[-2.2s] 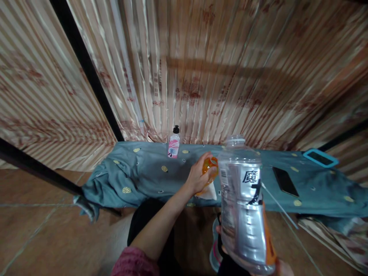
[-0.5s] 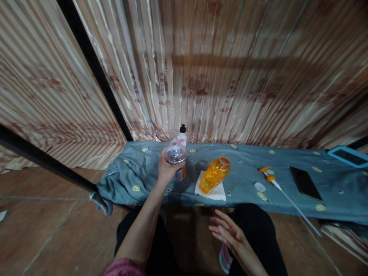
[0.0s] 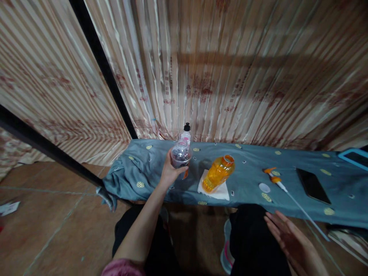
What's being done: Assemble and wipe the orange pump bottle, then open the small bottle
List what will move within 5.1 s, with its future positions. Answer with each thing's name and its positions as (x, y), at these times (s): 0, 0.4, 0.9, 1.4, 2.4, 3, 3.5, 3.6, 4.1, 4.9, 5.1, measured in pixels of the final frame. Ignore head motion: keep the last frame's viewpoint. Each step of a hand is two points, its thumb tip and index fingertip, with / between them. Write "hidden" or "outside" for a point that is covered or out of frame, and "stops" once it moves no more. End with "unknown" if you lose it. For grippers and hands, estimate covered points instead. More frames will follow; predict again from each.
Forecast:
orange pump head with tube: (275, 179) (275, 179) (275, 179) (275, 179) hidden (321, 127) (259, 134) (240, 146) (234, 151) stops
left hand: (188, 167)/(175, 149) (187, 174)/(173, 155) (186, 191)/(182, 185) (226, 187)/(207, 157) (224, 182)/(216, 164) stops
right hand: (284, 218)/(274, 212) (282, 223)/(278, 217) (280, 220)/(276, 215) (265, 188)/(274, 183) unknown

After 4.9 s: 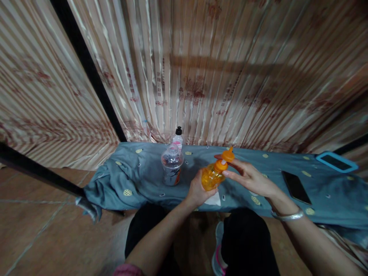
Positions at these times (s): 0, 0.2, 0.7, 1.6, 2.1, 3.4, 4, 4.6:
orange bottle: (212, 176) (211, 177) (210, 177) (210, 177) (210, 177) (209, 178) (210, 174) (209, 169)
orange pump head with tube: (224, 161) (225, 160) (223, 161) (223, 161) (223, 161) (222, 162) (218, 158) (218, 153)
white tissue: (214, 199) (214, 199) (214, 199) (214, 199) (214, 199) (214, 199) (208, 200) (235, 183)
left hand: (217, 191)/(209, 171) (217, 191)/(209, 171) (216, 190)/(209, 171) (216, 191)/(209, 171) (216, 192)/(209, 171) (217, 191)/(208, 170) (214, 188)/(208, 171) (214, 183)/(207, 166)
right hand: (222, 173)/(216, 162) (218, 172)/(217, 163) (216, 171)/(218, 161) (216, 171)/(217, 161) (214, 172)/(218, 157) (212, 170)/(216, 162) (208, 185)/(210, 181) (234, 177)/(232, 172)

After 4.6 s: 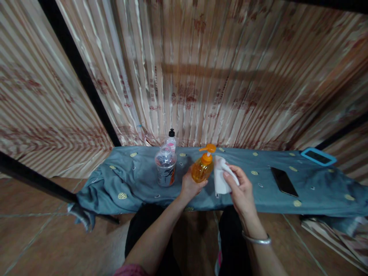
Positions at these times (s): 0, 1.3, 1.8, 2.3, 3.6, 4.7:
orange bottle: (202, 169) (202, 171) hidden hidden (208, 172) (209, 167)
orange pump head with tube: (209, 153) (209, 155) hidden hidden (217, 154) (221, 144)
white tissue: (223, 177) (216, 166) (215, 180) (210, 180) (219, 182) (218, 154)
right hand: (224, 173)/(222, 169) (204, 151)/(200, 158) (214, 168)/(205, 170) (202, 178)/(200, 174) (205, 181)/(206, 174) (207, 154)/(210, 155)

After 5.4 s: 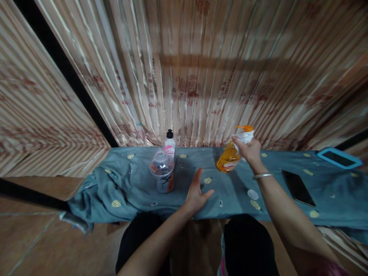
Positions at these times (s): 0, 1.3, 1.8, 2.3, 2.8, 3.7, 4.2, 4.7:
white tissue: (244, 138) hidden (232, 160) (210, 188) (212, 193) (213, 199) stops
small clear bottle with pink label: (170, 146) (170, 146) (170, 146) (170, 146) (170, 146) (170, 146) (170, 146) (187, 152)
black bottle cap: (170, 133) (170, 133) (170, 133) (170, 133) (170, 133) (170, 133) (170, 133) (194, 133)
left hand: (212, 192)/(203, 169) (201, 193)/(195, 172) (200, 193)/(195, 173) (197, 199)/(194, 180) (192, 205)/(191, 190) (151, 176)/(134, 161) (169, 179)/(141, 162) (159, 179)/(126, 162)

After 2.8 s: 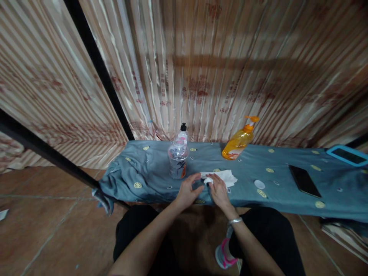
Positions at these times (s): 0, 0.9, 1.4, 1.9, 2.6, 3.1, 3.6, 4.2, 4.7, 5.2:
small clear bottle with pink label: (182, 138) (182, 138) (182, 138) (199, 142) (214, 166) (215, 169) stops
black bottle cap: (183, 127) (183, 127) (183, 127) (207, 125) (220, 155) (226, 156) (222, 155) stops
left hand: (203, 188)/(203, 175) (170, 159)/(154, 148) (183, 165)/(159, 149) (177, 162)/(149, 146) (217, 176)/(209, 161) (220, 179)/(212, 166) stops
right hand: (206, 184)/(204, 176) (212, 206)/(216, 191) (186, 140)/(189, 133) (203, 140)/(204, 140) (216, 168)/(216, 158) (218, 159)/(218, 155) (216, 158)/(220, 150) (218, 158)/(220, 154) (218, 160)/(217, 152) (219, 159)/(217, 150)

